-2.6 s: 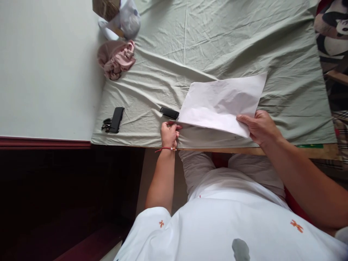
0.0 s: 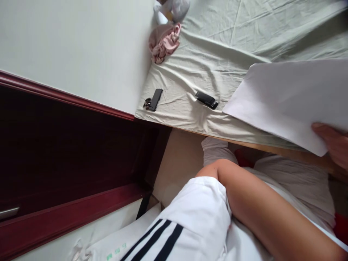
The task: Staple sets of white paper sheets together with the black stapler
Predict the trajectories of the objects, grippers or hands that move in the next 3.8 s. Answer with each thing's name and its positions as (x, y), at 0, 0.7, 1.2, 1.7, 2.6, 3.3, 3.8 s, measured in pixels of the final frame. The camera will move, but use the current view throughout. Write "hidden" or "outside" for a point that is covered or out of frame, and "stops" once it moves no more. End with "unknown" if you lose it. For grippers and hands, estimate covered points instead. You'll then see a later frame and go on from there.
stack of white paper sheets: (294, 102) (296, 103) (297, 104) (285, 99) (302, 98) (308, 95) (314, 94)

